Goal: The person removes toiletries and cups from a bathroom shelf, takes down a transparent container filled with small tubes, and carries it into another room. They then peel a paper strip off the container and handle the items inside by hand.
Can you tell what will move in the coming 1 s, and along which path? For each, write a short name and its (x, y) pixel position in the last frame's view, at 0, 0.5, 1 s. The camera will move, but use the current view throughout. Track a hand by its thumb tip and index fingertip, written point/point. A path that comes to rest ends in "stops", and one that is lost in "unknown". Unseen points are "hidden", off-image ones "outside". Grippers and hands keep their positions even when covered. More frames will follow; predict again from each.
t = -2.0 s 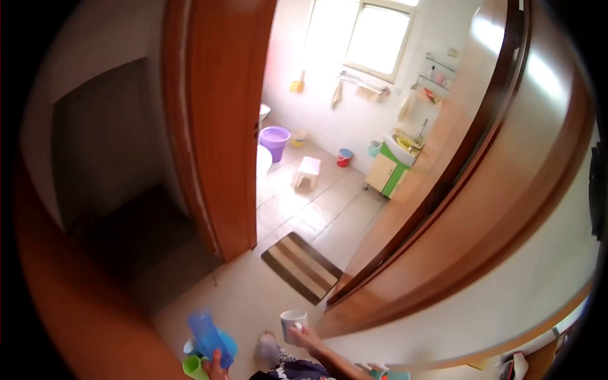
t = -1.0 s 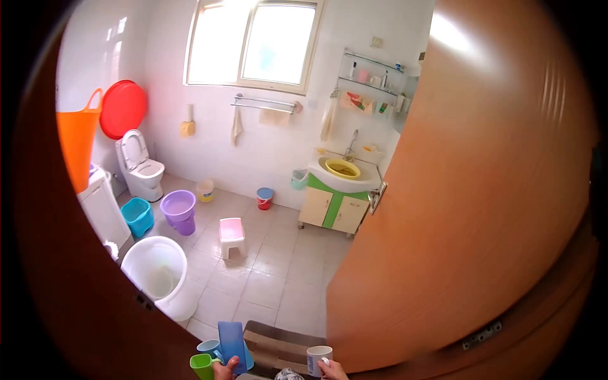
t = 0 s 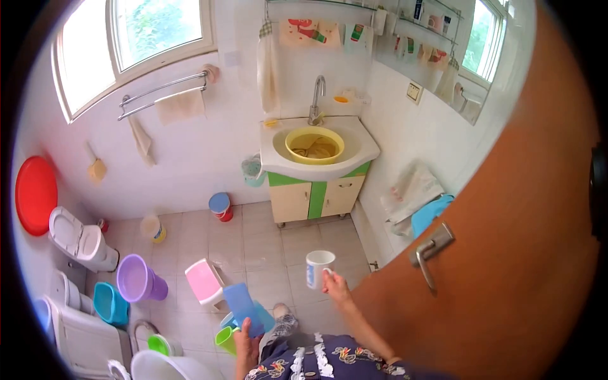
white mug with blue print: (320, 269) (354, 169) (372, 132)
tall translucent blue tumbler: (243, 309) (231, 210) (252, 163)
green plastic cup: (226, 339) (213, 230) (249, 178)
light blue mug: (229, 322) (218, 215) hidden
translucent teal cup: (264, 318) (248, 214) (270, 170)
left hand: (246, 321)/(247, 317) (232, 217)/(233, 220) (256, 165)/(254, 173)
right hand: (324, 271)/(323, 281) (360, 172)/(356, 183) (374, 137)/(372, 144)

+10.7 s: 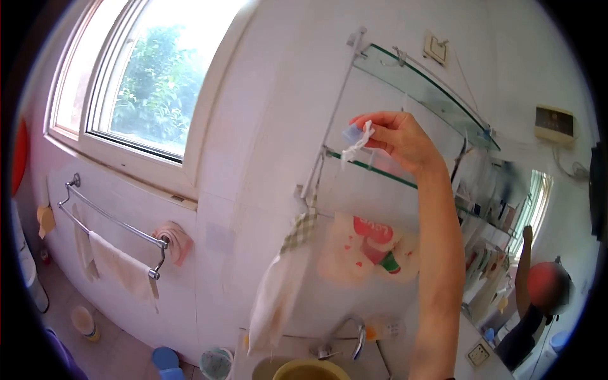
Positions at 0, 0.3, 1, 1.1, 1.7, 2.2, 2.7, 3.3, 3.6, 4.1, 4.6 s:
tall translucent blue tumbler: hidden (185, 377) outside outside outside outside outside outside outside outside outside
green plastic cup: hidden hidden outside outside outside outside outside outside outside outside (235, 377)
light blue mug: hidden hidden outside outside outside outside outside outside outside outside (255, 368)
small pale blue bottle: hidden (370, 270) outside outside outside outside hidden hidden hidden outside outside
white cloth strip: hidden (362, 295) outside outside outside outside hidden hidden hidden outside outside

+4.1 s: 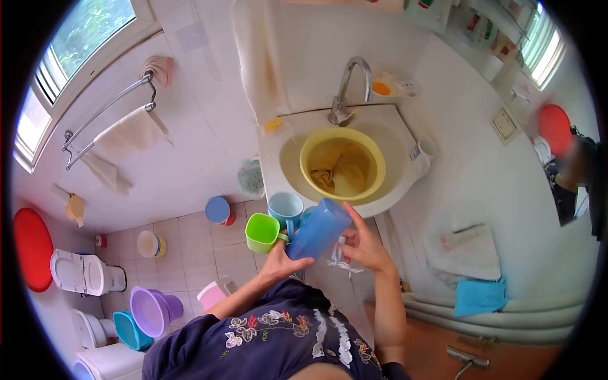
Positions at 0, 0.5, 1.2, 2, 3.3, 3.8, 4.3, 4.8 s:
tall translucent blue tumbler: (318, 231) (297, 159) (296, 143) (320, 121) (310, 105) stops
green plastic cup: (262, 233) (258, 166) (255, 149) (257, 154) (268, 156) (267, 155) (263, 156) (278, 144)
light blue mug: (285, 209) (274, 148) (271, 131) (269, 135) (276, 135) (276, 135) (276, 136) (303, 132)
translucent teal cup: (308, 217) (300, 174) (292, 133) (291, 136) (296, 134) (295, 133) (296, 130) (382, 127)
small pale blue bottle: (338, 253) (311, 175) (309, 164) (326, 144) (321, 120) (323, 126) hidden hidden
white cloth strip: (343, 264) (306, 184) (288, 174) (313, 149) (316, 123) hidden hidden hidden
left hand: (313, 261)/(298, 230) (296, 185)/(284, 164) (295, 166)/(280, 143) (295, 161)/(282, 148) (294, 146)/(290, 143) (292, 148)/(288, 143) (285, 151)/(289, 148) (301, 151)/(306, 154)
right hand: (339, 249)/(347, 205) (307, 169)/(306, 149) (300, 159)/(298, 155) (321, 135)/(323, 133) (316, 113)/(324, 102) (317, 119)/(324, 113) (305, 132)/(303, 126) (387, 129)/(388, 126)

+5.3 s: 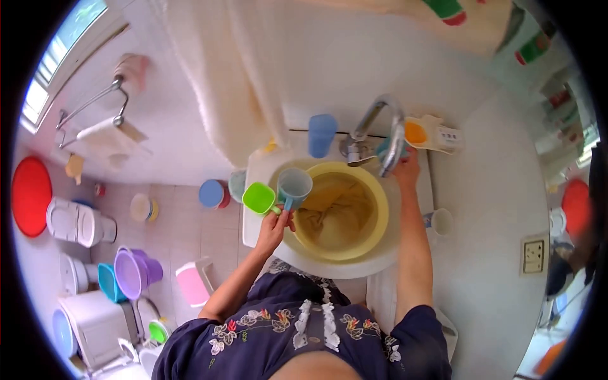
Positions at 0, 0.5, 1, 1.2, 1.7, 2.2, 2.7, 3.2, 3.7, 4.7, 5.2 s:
green plastic cup: (258, 198) (258, 190) (264, 168) (263, 170) stops
light blue mug: (294, 186) (304, 186) (419, 173) (427, 169) stops
small pale blue bottle: hidden hidden hidden hidden (429, 184) (404, 228) (346, 306) (341, 267) (342, 267) (252, 242) (332, 213)
white cloth strip: hidden (305, 210) (404, 192) (409, 192) (421, 190) (330, 244) (423, 333) hidden hidden hidden hidden
left hand: (287, 211)/(292, 213) (281, 205)/(287, 205) (265, 180)/(278, 185) (264, 183)/(271, 186) (241, 181)/(241, 181) (330, 258)/(344, 254) (331, 287)/(342, 286) (331, 253)/(341, 251) (335, 271)/(346, 260) (256, 219)/(268, 234) unknown
right hand: (398, 159)/(405, 151) (314, 202)/(313, 196) (416, 185)/(420, 182) (423, 177)/(428, 173) (428, 185)/(435, 181) (335, 255)/(337, 249) (430, 344)/(432, 344) outside outside unknown

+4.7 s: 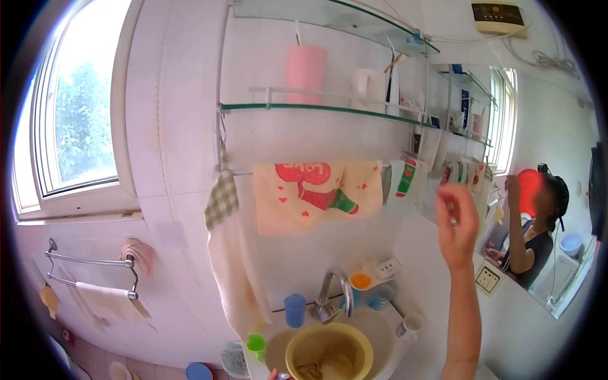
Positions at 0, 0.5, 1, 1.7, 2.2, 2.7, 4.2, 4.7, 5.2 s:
small pale blue bottle: (283, 376) (328, 340) (369, 297) (419, 105) hidden hidden hidden hidden hidden
pink cup with toothbrush: (306, 74) (306, 74) (306, 74) (306, 74) (306, 74) (306, 74) (307, 61) (318, 52) outside
white mug with toothbrush: (370, 88) (370, 88) (370, 88) (370, 88) (370, 88) (370, 87) (362, 73) (405, 53) outside

